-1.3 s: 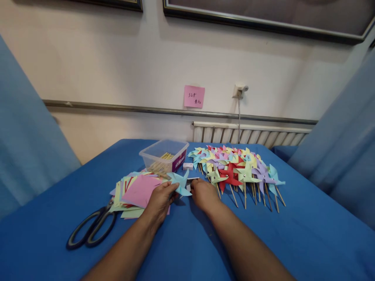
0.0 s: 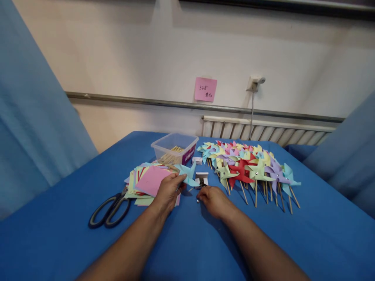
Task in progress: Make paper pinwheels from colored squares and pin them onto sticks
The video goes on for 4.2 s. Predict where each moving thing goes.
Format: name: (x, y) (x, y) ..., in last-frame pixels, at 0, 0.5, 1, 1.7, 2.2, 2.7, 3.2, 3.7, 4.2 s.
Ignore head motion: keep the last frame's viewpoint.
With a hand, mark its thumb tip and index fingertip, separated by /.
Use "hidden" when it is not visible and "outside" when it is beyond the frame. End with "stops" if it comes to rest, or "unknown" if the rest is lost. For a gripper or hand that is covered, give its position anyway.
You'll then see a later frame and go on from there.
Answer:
right hand: (201, 197)/(197, 198) (198, 201)/(198, 203) (201, 200)/(200, 203) (202, 200)/(200, 203) (204, 201)/(201, 203) (207, 198)/(205, 199) (206, 195)/(203, 197) (201, 204)/(199, 206) (203, 203)/(200, 204)

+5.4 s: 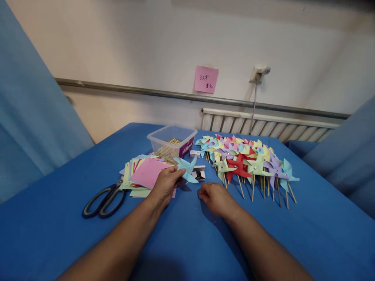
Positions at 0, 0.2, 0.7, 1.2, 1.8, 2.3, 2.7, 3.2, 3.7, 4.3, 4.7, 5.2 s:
light blue paper pinwheel: (187, 169) (188, 170) (188, 170) (188, 169) (188, 170) (196, 172) (197, 175) (196, 175) (196, 175) (198, 175) (198, 176) (200, 178)
left hand: (188, 170)/(186, 172) (188, 169)/(186, 172) (188, 170)/(186, 172) (188, 170)/(187, 171) (188, 170)/(186, 173) (196, 176)/(194, 179) (200, 178)/(198, 180) (200, 179)/(198, 180) (199, 179)/(197, 180) (198, 181)/(197, 182) (198, 182)/(197, 183) (200, 183)/(198, 185)
right hand: (203, 196)/(201, 198) (203, 197)/(200, 198) (202, 197)/(197, 198) (204, 201)/(201, 201) (203, 202)/(204, 201) (197, 185)/(199, 186) (202, 180)/(203, 180) (204, 180)/(203, 181) (203, 181)/(203, 182) (203, 182)/(203, 183) (202, 181)/(205, 182) (201, 182)/(207, 164)

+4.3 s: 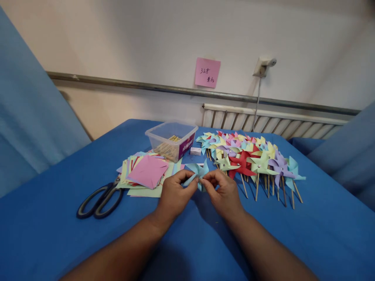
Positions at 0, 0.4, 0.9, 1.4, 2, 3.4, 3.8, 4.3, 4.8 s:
light blue paper pinwheel: (198, 173) (199, 175) (201, 177) (201, 180) (202, 182) (199, 177) (196, 171) (203, 178) (206, 181)
left hand: (199, 179)/(197, 181) (199, 181)/(198, 182) (200, 182)/(199, 184) (200, 183)/(200, 183) (200, 183)/(199, 182) (200, 177)/(195, 179) (194, 174)/(192, 174) (194, 182)/(201, 178) (195, 185)/(204, 181)
right hand: (204, 181)/(204, 182) (202, 180)/(205, 181) (202, 182)/(208, 162) (201, 183)/(206, 178) (203, 181)/(204, 181) (211, 171)/(211, 172) (211, 171)/(210, 174) (210, 170)/(203, 178) (204, 178)/(203, 180)

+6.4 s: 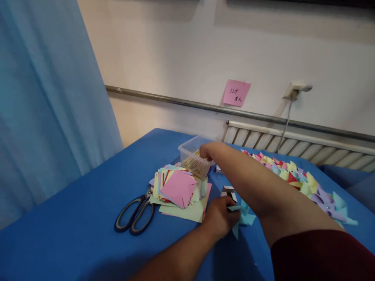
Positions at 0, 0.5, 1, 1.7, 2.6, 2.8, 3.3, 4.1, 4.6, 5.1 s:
light blue paper pinwheel: (241, 215) (242, 217) (244, 214) (234, 201) (238, 199) (240, 194) (240, 202) (230, 191) stops
wooden stick: hidden hidden hidden (253, 192) (264, 195) (263, 196) (257, 197) (243, 204) (238, 210) (240, 214)
left hand: (238, 216)/(239, 214) (240, 217)/(242, 213) (239, 215)/(240, 213) (238, 204)/(239, 197) (237, 200)/(239, 200) (229, 185)/(233, 190) (242, 203)/(236, 204) (232, 193)/(228, 194) (233, 193)/(230, 196) (233, 192)/(231, 197)

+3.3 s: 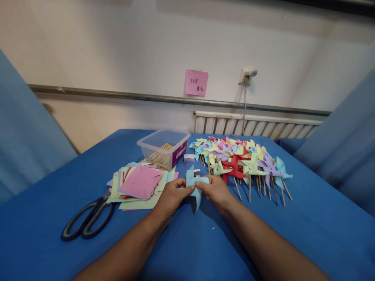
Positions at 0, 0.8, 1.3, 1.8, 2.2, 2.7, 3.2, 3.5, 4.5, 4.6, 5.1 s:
light blue paper pinwheel: (196, 186) (186, 178) (185, 176) (186, 176) stops
wooden stick: (210, 178) (197, 187) (195, 194) (196, 198) stops
left hand: (197, 187)/(193, 189) (187, 179)/(187, 182) (188, 180)/(187, 183) (188, 179)/(188, 184) (188, 179)/(188, 184) (188, 179)/(188, 185) (189, 182)/(186, 187) stops
right hand: (194, 182)/(199, 184) (196, 183)/(193, 187) (191, 186)/(192, 194) (190, 187)/(192, 194) (190, 189)/(192, 194) (189, 191)/(193, 194) stops

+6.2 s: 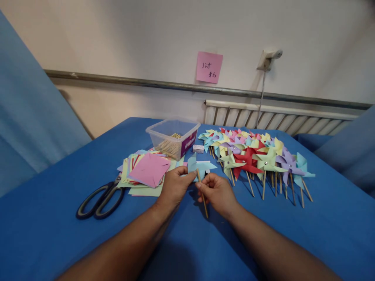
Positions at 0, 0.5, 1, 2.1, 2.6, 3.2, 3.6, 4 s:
left hand: (197, 171)/(195, 178) (198, 170)/(197, 177) (202, 172)/(199, 175) stops

